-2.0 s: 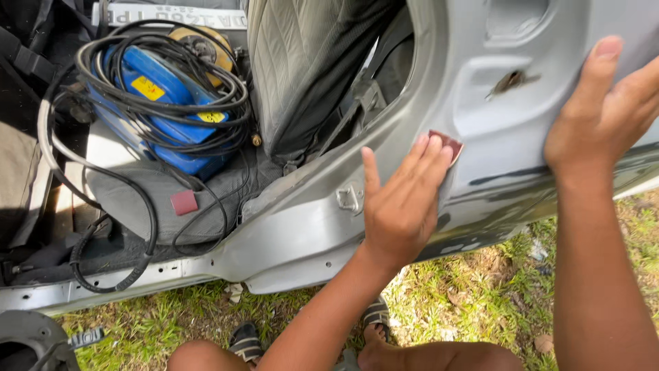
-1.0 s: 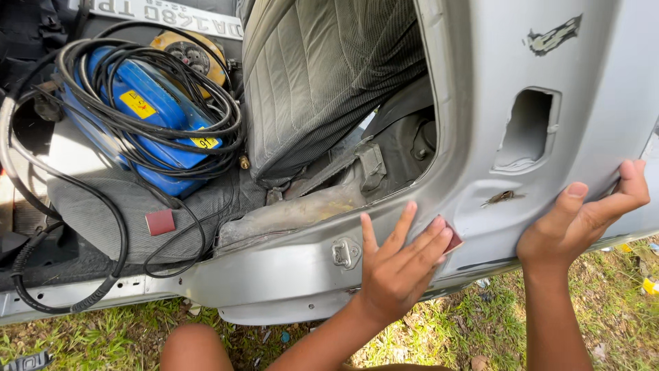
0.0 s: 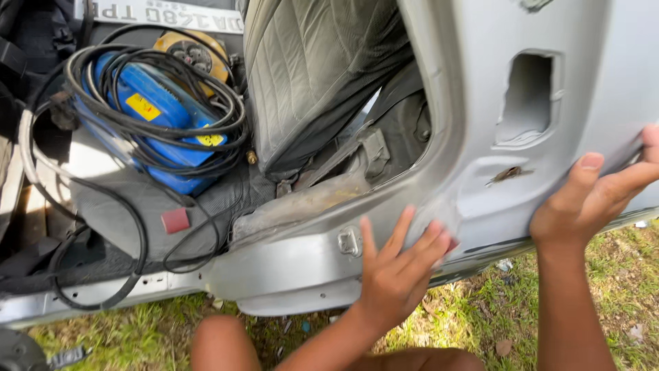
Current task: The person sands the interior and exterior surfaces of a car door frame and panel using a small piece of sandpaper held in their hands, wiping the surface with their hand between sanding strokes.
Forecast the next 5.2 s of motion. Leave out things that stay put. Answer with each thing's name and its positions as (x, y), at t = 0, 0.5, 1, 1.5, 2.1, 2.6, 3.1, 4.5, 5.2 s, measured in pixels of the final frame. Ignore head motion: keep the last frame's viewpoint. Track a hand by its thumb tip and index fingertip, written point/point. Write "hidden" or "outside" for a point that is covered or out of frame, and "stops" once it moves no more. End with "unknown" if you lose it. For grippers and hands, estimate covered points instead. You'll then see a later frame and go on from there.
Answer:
small folded maroon sandpaper: (447, 241) (466, 204) (460, 226) (467, 207) (432, 310) (434, 266) (465, 201) (450, 201) (456, 207)
left hand: (434, 256)/(448, 240) (461, 221)/(467, 199) (449, 241)/(462, 224) (455, 222)/(470, 204) (411, 309)/(424, 293) (403, 259)/(408, 235) (407, 237)/(404, 210) (401, 233)/(402, 215) (403, 232)/(403, 213)
right hand: (593, 159)/(651, 135) (593, 161)/(645, 134) (598, 162)/(653, 135) (588, 169)/(638, 144) (446, 307)/(427, 290) (425, 273)/(423, 264) (457, 195)/(473, 216) (460, 185)/(469, 231) (456, 200)/(478, 239)

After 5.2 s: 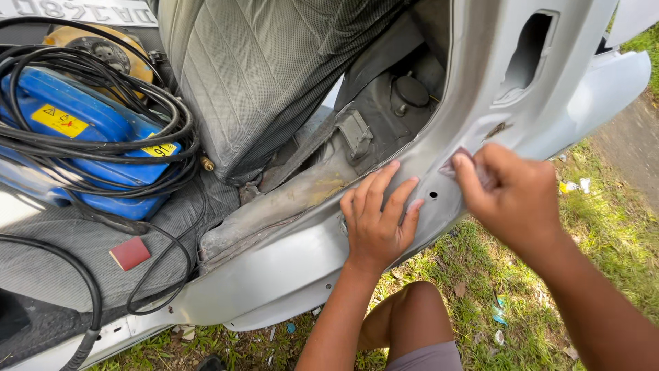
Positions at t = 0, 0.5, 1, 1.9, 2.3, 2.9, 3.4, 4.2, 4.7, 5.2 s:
small folded maroon sandpaper: (461, 165) (460, 204) (459, 158) (447, 214) (467, 201) (467, 188) (478, 183) (481, 244) (480, 180) (474, 214)
left hand: (418, 198)/(414, 180) (426, 201)/(419, 181) (425, 201)/(418, 182) (429, 201)/(421, 181) (432, 202)/(421, 183) (430, 202)/(419, 183) (432, 204)/(421, 185) (422, 201)/(416, 185) (423, 201)/(418, 185) (432, 204)/(421, 184)
right hand: (459, 159)/(487, 188) (462, 199)/(476, 241) (462, 150)/(469, 192) (441, 208)/(459, 239) (456, 197)/(481, 223) (451, 185)/(486, 210) (464, 181)/(493, 201) (467, 246)/(488, 252) (454, 171)/(477, 169) (449, 202)/(477, 208)

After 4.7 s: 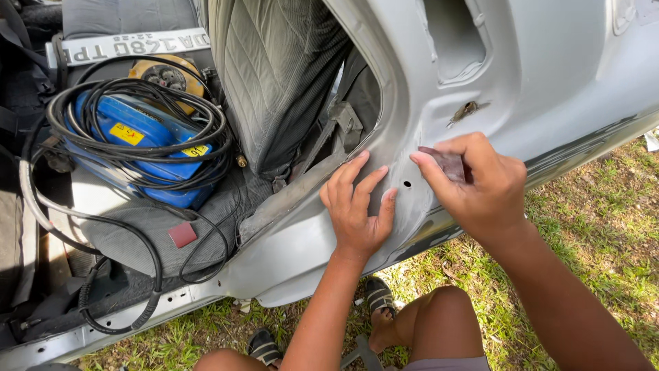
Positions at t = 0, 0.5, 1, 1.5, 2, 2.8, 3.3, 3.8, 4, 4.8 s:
small folded maroon sandpaper: (445, 164) (446, 200) (442, 198) (460, 187) (453, 202) (455, 164) (549, 100) (486, 200) (472, 193) (407, 308)
left hand: (391, 188)/(385, 171) (395, 190)/(385, 171) (393, 189)/(385, 171) (381, 190)/(386, 171) (382, 184)/(385, 168) (383, 188)/(386, 170) (381, 189)/(384, 171) (472, 176)/(417, 124) (363, 151)/(319, 134) (415, 316)/(412, 300)
right hand: (417, 155)/(440, 152) (418, 188)/(450, 194) (421, 181)/(443, 196) (433, 176)/(465, 182) (424, 196)/(452, 199) (422, 171)/(455, 157) (567, 80)/(582, 103) (513, 183)/(489, 197) (493, 174)/(476, 193) (415, 287)/(409, 301)

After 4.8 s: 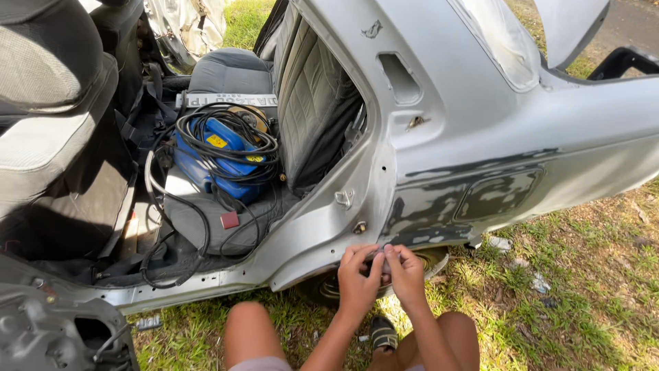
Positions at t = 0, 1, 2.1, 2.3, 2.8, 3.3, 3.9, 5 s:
small folded maroon sandpaper: (379, 258) (403, 259) (395, 205) (412, 189) (410, 202) (398, 204) (405, 189) (394, 208)
left hand: (380, 255)/(381, 248) (349, 256)/(352, 252) (341, 254)/(344, 249) (341, 253)/(344, 249) (348, 254)/(349, 249) (344, 253)/(346, 249) (343, 253)/(346, 248) (357, 220)/(364, 211)
right hand: (388, 248)/(383, 260) (392, 255)/(396, 258) (401, 215)/(387, 198) (419, 197)/(408, 182) (412, 207)/(405, 190) (391, 206)/(395, 213) (403, 179)/(403, 196) (392, 198)/(397, 216)

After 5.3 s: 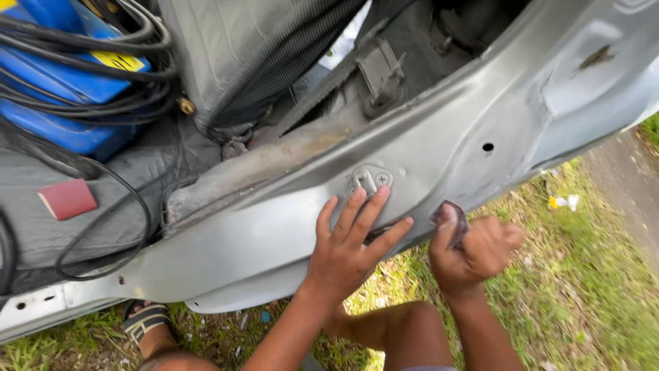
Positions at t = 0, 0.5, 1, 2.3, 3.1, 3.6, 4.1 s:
small folded maroon sandpaper: (450, 222) (488, 206) (483, 205) (482, 203) (441, 227) (405, 246) (459, 230)
left hand: (379, 228)/(408, 218) (389, 233)/(407, 220) (381, 226)/(408, 217) (385, 233)/(406, 220) (361, 225)/(400, 215) (375, 231)/(397, 217) (386, 254)/(394, 218)
right hand: (451, 206)/(449, 242) (493, 191)/(483, 231) (492, 186)/(496, 234) (486, 191)/(489, 226) (432, 214)/(458, 244) (401, 234)/(405, 249) (461, 215)/(448, 244)

